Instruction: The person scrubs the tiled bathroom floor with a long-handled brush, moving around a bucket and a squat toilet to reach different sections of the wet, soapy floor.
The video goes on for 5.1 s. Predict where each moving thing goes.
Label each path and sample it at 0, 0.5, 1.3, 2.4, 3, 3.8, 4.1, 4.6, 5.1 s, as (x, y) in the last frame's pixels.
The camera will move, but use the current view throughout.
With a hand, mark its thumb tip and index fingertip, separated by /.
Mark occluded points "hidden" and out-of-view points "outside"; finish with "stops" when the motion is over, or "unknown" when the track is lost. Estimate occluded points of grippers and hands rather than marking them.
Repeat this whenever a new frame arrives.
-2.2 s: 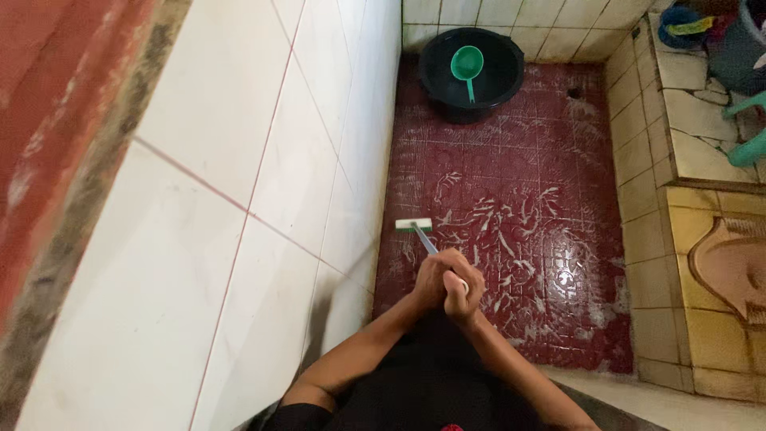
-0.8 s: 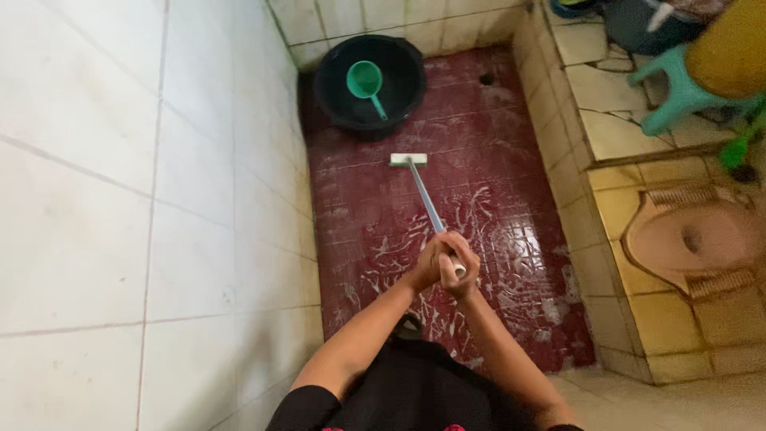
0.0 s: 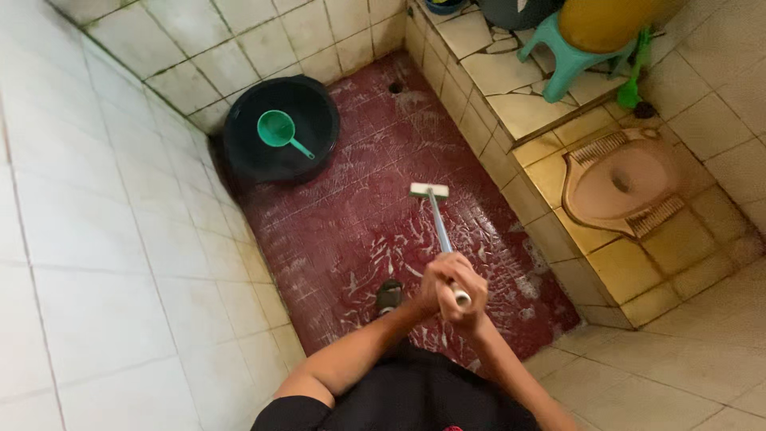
long-handled scrub brush: (439, 224) (456, 171) (480, 170) (578, 190) (544, 173) (639, 217) (692, 229) outside outside
left hand: (468, 270)/(466, 273) (474, 228)/(468, 232) (510, 241)/(505, 238) (621, 251)/(612, 247) (573, 244)/(563, 239) (717, 328)/(710, 313) outside/(753, 412) outside outside
right hand: (448, 283)/(437, 270) (449, 218)/(441, 212) (489, 232)/(484, 213) (619, 249)/(608, 233) (566, 244)/(560, 228) (688, 328)/(703, 331) outside outside outside

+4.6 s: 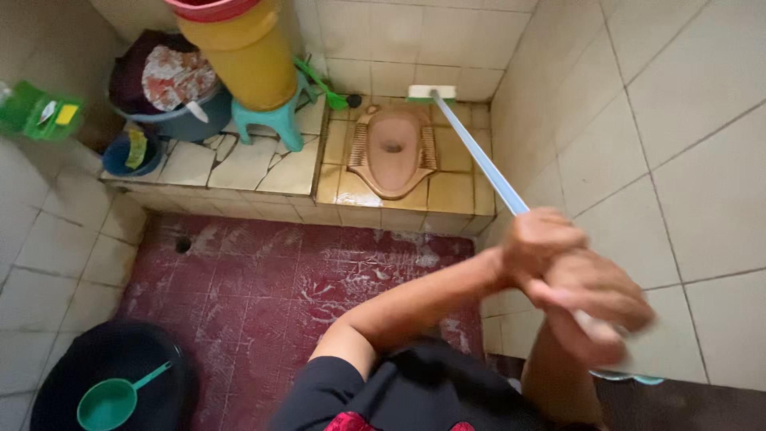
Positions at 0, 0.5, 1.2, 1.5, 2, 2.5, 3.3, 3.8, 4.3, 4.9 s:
long-handled scrub brush: (478, 153) (498, 168) (495, 128) (507, 139) (508, 122) (508, 120) (518, 111) (528, 118) (520, 127) (503, 131)
left hand: (570, 304)/(573, 251) (496, 266)/(532, 213) (531, 218)/(532, 192) (544, 240)/(541, 216) (561, 214)/(552, 189) (563, 205)/(559, 186) (564, 192)/(560, 185) (586, 206)/(580, 197) (585, 220)/(570, 208) (553, 217)/(547, 206)
right hand: (579, 317)/(558, 289) (512, 251)/(500, 241) (523, 200)/(515, 207) (525, 210)/(523, 216) (547, 207)/(539, 212) (549, 196)/(540, 204) (548, 189)/(543, 195) (568, 199)/(558, 207) (566, 213)/(557, 218) (542, 209)/(535, 217)

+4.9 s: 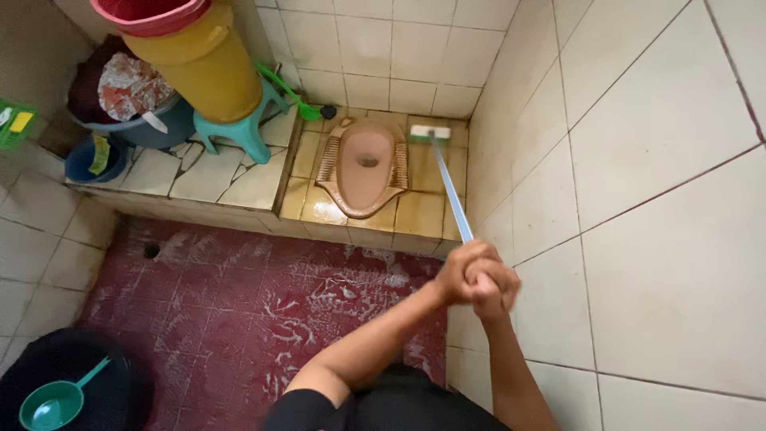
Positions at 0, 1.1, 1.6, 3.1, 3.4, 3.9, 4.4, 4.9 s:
long-handled scrub brush: (450, 190) (457, 318) (471, 362) (476, 428) outside outside (430, 395) (408, 388)
left hand: (491, 290)/(494, 269) outside/(507, 414) outside outside outside outside outside outside
right hand: (485, 275)/(479, 282) (489, 427)/(484, 426) outside outside outside outside outside outside

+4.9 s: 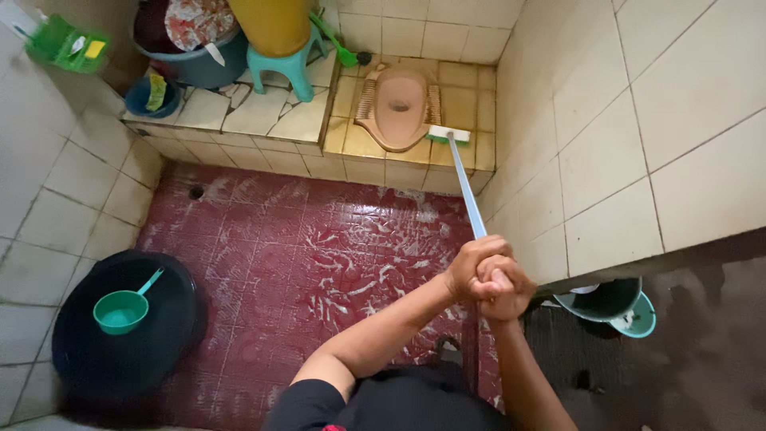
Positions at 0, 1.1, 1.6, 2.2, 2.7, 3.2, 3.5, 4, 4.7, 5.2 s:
long-handled scrub brush: (466, 187) (459, 201) (461, 195) (461, 201) (468, 189) (471, 183) (479, 163) (505, 100) (506, 60) (505, 59)
left hand: (504, 293)/(508, 265) (506, 323)/(508, 285) (505, 309)/(504, 278) (516, 316)/(510, 284) (501, 294)/(503, 267) (517, 288)/(516, 263) (511, 267)/(515, 239) (560, 183)/(556, 171) (562, 122)/(551, 115) (553, 119)/(548, 121)
right hand: (493, 267)/(486, 276) (501, 299)/(491, 302) (501, 284)/(491, 291) (508, 296)/(496, 298) (496, 275)/(487, 280) (498, 275)/(498, 279) (494, 249)/(495, 255) (539, 177)/(540, 186) (533, 113)/(540, 123) (523, 124)/(530, 133)

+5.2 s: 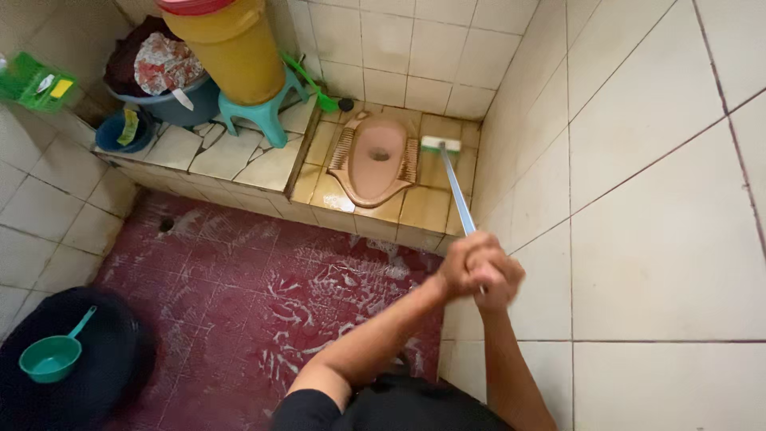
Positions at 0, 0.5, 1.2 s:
long-handled scrub brush: (457, 193) (454, 185) (446, 208)
left hand: (498, 275)/(500, 260) (490, 272)/(498, 258) (470, 294)/(481, 282)
right hand: (471, 266)/(478, 275) (485, 261)/(481, 267) (468, 279)/(461, 284)

